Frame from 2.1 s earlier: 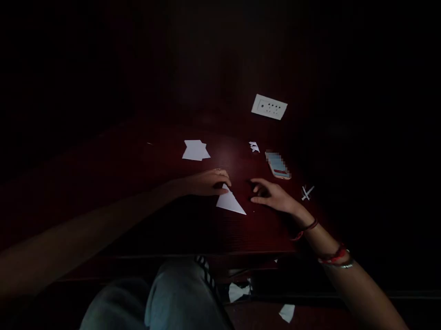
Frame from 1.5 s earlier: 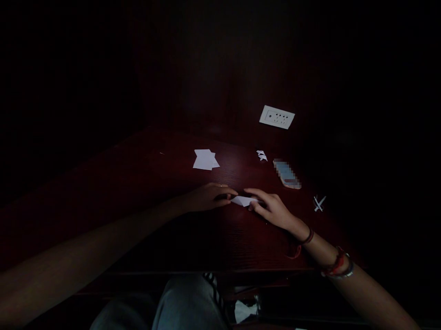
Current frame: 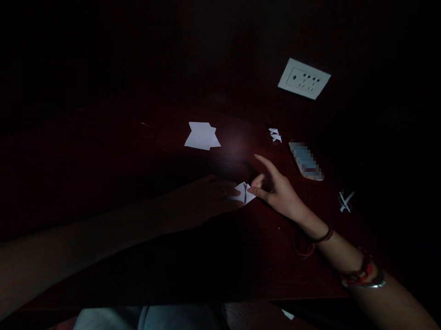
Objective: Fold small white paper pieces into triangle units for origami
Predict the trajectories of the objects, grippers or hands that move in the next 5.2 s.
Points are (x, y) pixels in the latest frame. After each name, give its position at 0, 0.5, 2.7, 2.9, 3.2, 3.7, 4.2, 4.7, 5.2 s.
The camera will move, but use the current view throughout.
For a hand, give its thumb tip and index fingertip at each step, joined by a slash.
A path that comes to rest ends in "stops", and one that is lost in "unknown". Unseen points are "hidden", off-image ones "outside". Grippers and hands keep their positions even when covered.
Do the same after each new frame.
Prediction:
white folded paper piece: (245, 193) (241, 192) (239, 188) (240, 187) (240, 188) (240, 190) (236, 186) (240, 189) (242, 189)
left hand: (226, 208)/(244, 207) (227, 211)/(245, 207) (229, 218)/(246, 208) (228, 213)/(243, 203) (228, 215)/(245, 210) (226, 213)/(248, 208) (218, 206)/(243, 199) stops
right hand: (252, 190)/(255, 156) (249, 187)/(248, 159) (246, 198)/(245, 162) (247, 198)/(245, 163) (253, 193)/(249, 161) (249, 190)/(248, 160) (252, 189)/(243, 165) (254, 183)/(255, 162) (262, 178)/(262, 161)

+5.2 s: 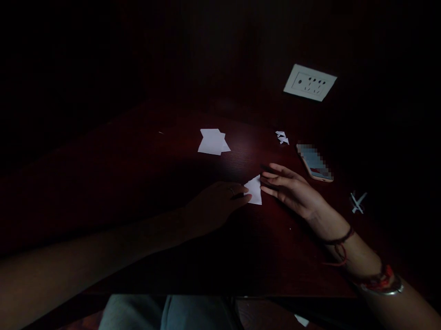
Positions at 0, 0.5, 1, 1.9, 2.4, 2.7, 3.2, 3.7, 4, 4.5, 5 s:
white folded paper piece: (254, 191) (257, 193) (257, 199) (255, 200) (255, 201) (255, 200) (254, 201) (253, 199) (252, 199) (255, 202) (270, 191)
left hand: (233, 204)/(253, 199) (228, 208)/(252, 203) (229, 206)/(253, 203) (233, 206)/(254, 203) (230, 206)/(253, 202) (228, 204)/(253, 201) (226, 203)/(250, 200) (227, 203)/(250, 201) (227, 203)/(249, 201) (248, 197)/(253, 191) (265, 183)/(265, 186)
right hand: (271, 181)/(271, 165) (260, 188)/(258, 180) (264, 192)/(259, 192) (266, 204)/(257, 206) (268, 206)/(256, 207) (269, 204)/(256, 204) (262, 199)/(254, 197) (274, 203)/(265, 202) (271, 198)/(267, 191) (261, 203)/(258, 188) (277, 184)/(275, 169)

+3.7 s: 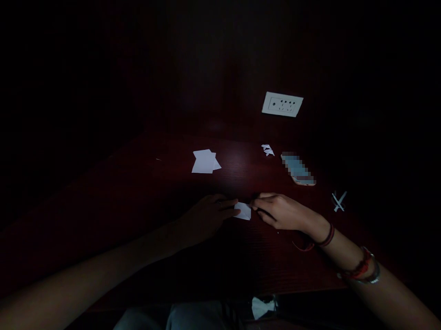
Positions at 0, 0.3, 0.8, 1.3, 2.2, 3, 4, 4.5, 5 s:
white folded paper piece: (243, 211) (242, 211) (244, 213) (254, 202) (245, 194) (247, 205) (259, 209) (253, 208) (251, 208)
left hand: (221, 218)/(241, 213) (221, 218)/(240, 213) (238, 210)/(241, 203) (250, 196)/(251, 198) (236, 183)/(236, 191) (243, 201)/(245, 188) (247, 207)/(248, 210) (248, 221)/(251, 218) (242, 209)/(247, 205)
right hand: (261, 212)/(253, 212) (257, 208)/(253, 202) (249, 214)/(245, 200) (259, 195)/(255, 183) (257, 201)/(257, 176) (258, 202)/(255, 181) (259, 197)/(257, 189) (258, 202)/(252, 192) (259, 204)/(251, 189)

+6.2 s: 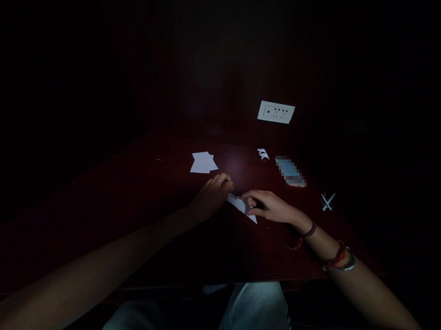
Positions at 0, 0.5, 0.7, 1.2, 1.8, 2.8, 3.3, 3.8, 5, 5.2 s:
left hand: (227, 193)/(230, 193) (228, 194)/(233, 193) (229, 192)/(230, 185) (235, 199)/(237, 183) (234, 200)/(240, 176) (237, 201)/(243, 177) (237, 201)/(248, 182) (244, 199)/(246, 175) (239, 197)/(236, 196) (239, 193)/(239, 194)
right hand: (249, 214)/(242, 200) (254, 210)/(241, 196) (252, 213)/(241, 191) (244, 215)/(238, 189) (249, 197)/(245, 185) (250, 192)/(249, 174) (249, 193)/(250, 175) (249, 193)/(245, 186) (247, 197)/(243, 192) (246, 194)/(243, 194)

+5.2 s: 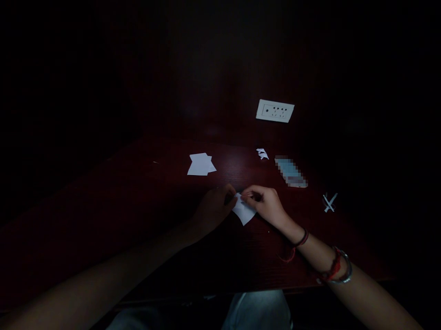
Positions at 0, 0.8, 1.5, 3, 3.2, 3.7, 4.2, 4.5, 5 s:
white folded paper piece: (243, 210) (241, 210) (238, 211) (238, 212) (237, 208) (249, 212) (233, 197) stops
left hand: (237, 197)/(237, 197) (237, 199)/(237, 199) (237, 198)/(237, 200) (237, 199)/(236, 204) (234, 196)/(234, 199) (234, 212)/(241, 210) (230, 205)/(234, 199) (233, 206)/(232, 198) (234, 204)/(236, 189)
right hand: (244, 198)/(241, 198) (244, 195)/(241, 195) (245, 200)/(244, 203) (244, 196)/(245, 201) (243, 199)/(241, 196) (250, 200)/(247, 198) (248, 200)/(247, 190) (245, 200)/(245, 189) (243, 199)/(243, 185)

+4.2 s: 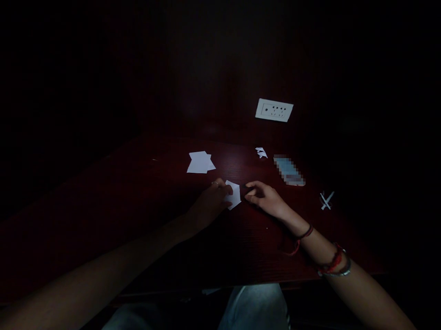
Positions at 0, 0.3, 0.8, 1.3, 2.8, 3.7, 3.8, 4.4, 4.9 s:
white folded paper piece: (233, 194) (234, 195) (235, 195) (238, 197) (235, 198) (241, 192) stops
left hand: (230, 202)/(233, 196) (232, 203)/(231, 195) (233, 202)/(236, 187) (237, 199)/(236, 192) (230, 196)/(234, 198) (238, 193)/(240, 191) (235, 192)/(239, 188) (237, 194)/(240, 194) (236, 198)/(238, 190)
right hand: (247, 197)/(246, 188) (244, 197)/(244, 186) (242, 196)/(243, 183) (242, 193)/(239, 187) (239, 198)/(238, 189) (244, 189)/(241, 189) (245, 188)/(242, 188) (242, 191)/(240, 192) (247, 188)/(243, 188)

